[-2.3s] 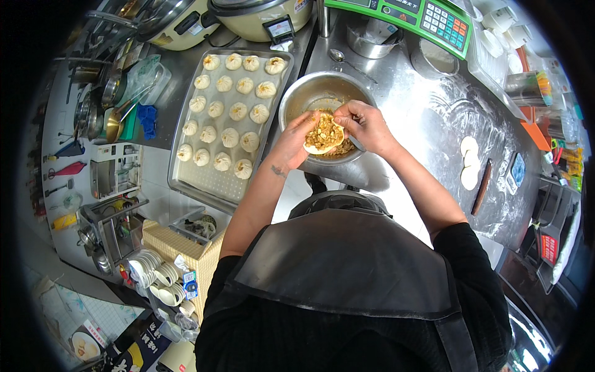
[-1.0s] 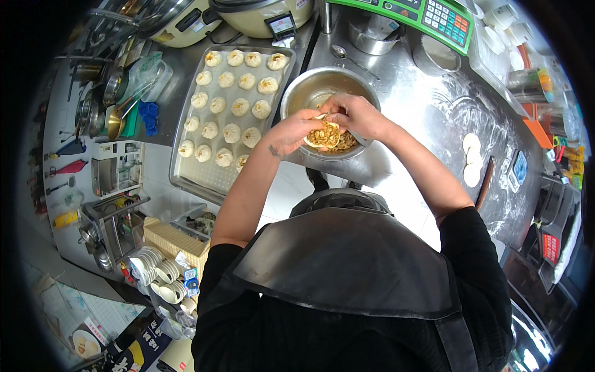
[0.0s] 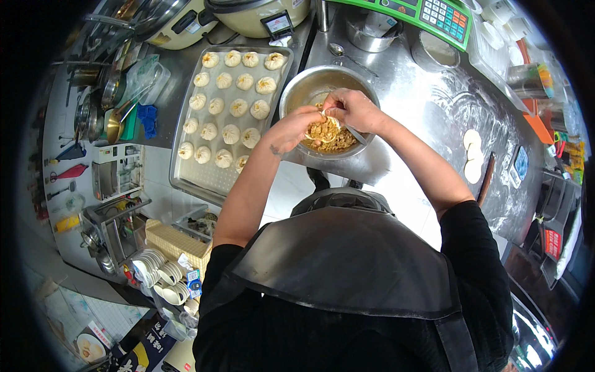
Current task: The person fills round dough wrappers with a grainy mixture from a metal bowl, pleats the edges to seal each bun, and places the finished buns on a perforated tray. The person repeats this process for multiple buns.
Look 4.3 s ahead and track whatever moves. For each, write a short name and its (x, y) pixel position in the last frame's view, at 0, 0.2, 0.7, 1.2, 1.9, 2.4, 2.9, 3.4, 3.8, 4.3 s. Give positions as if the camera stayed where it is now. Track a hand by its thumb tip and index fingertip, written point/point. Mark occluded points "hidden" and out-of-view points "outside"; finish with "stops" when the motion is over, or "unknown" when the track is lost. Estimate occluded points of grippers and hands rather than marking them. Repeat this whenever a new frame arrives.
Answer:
left hand: (321, 115)/(328, 116) (317, 112)/(326, 112) (323, 119)/(329, 119) (314, 108)/(324, 108) (321, 121)/(331, 117) (313, 106)/(324, 108) (319, 112)/(325, 108) (320, 118)/(326, 108) (315, 110)/(323, 107) (326, 111)/(324, 103)

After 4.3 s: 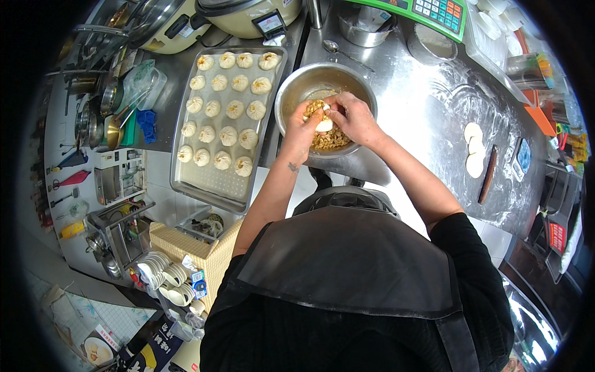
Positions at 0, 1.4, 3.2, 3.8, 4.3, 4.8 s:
left hand: (321, 109)/(320, 101) (320, 112)/(325, 97) (315, 107)/(329, 109) (320, 114)/(328, 107) (294, 97)/(321, 106) (291, 91)/(321, 110)

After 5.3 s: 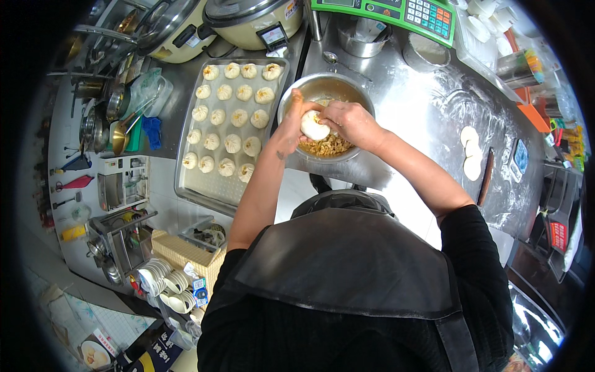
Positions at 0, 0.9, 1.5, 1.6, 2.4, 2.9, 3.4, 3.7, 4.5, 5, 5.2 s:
filled dough bun: (314, 126) (294, 116) (293, 114) (293, 113) (299, 102) (297, 109) (292, 116) (289, 116) (277, 118) (277, 141) (274, 145)
left hand: (293, 90)/(325, 114) (269, 90)/(306, 100) (272, 87)/(308, 100) (271, 87)/(308, 98) (275, 86)/(309, 92) (278, 75)/(314, 99) (278, 84)/(312, 104) (269, 87)/(308, 104) (247, 103)/(285, 105) (246, 131)/(279, 128) (243, 137)/(277, 133)
right hand: (325, 125)/(323, 119) (307, 114)/(308, 107) (306, 112)/(309, 108) (306, 110)/(309, 105) (313, 106)/(318, 100) (312, 118)/(307, 100) (305, 120)/(300, 110) (300, 118)/(303, 103) (350, 95)/(352, 86) (332, 107)/(330, 107) (319, 115)/(318, 113)

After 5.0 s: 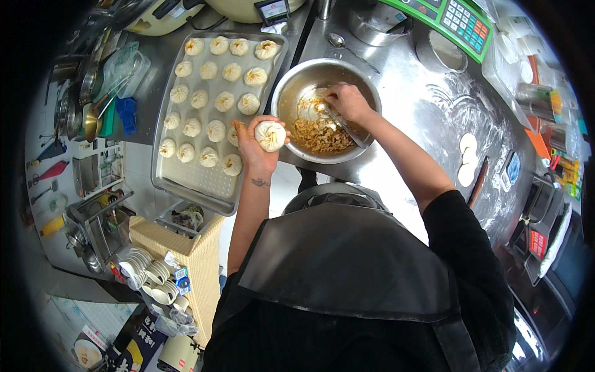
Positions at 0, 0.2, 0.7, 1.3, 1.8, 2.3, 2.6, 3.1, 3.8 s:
filled dough bun: (270, 136) (266, 140) (271, 143) (312, 132) (335, 149) (264, 171) (222, 188) (228, 193) (225, 203)
left hand: (232, 120)/(272, 118) (230, 127)/(269, 124) (234, 129)/(274, 125) (264, 111)/(306, 107) (276, 125)/(318, 115) (228, 150)/(259, 135) (197, 180)/(231, 171) (214, 174)/(228, 179) (293, 98)/(315, 105)
right hand: (331, 96)/(328, 95) (315, 102)/(314, 100) (306, 108)/(307, 103) (325, 128)/(324, 122) (339, 137)/(343, 128) (279, 176)/(262, 149) (237, 192)/(225, 173) (240, 194)/(230, 180) (308, 105)/(305, 93)

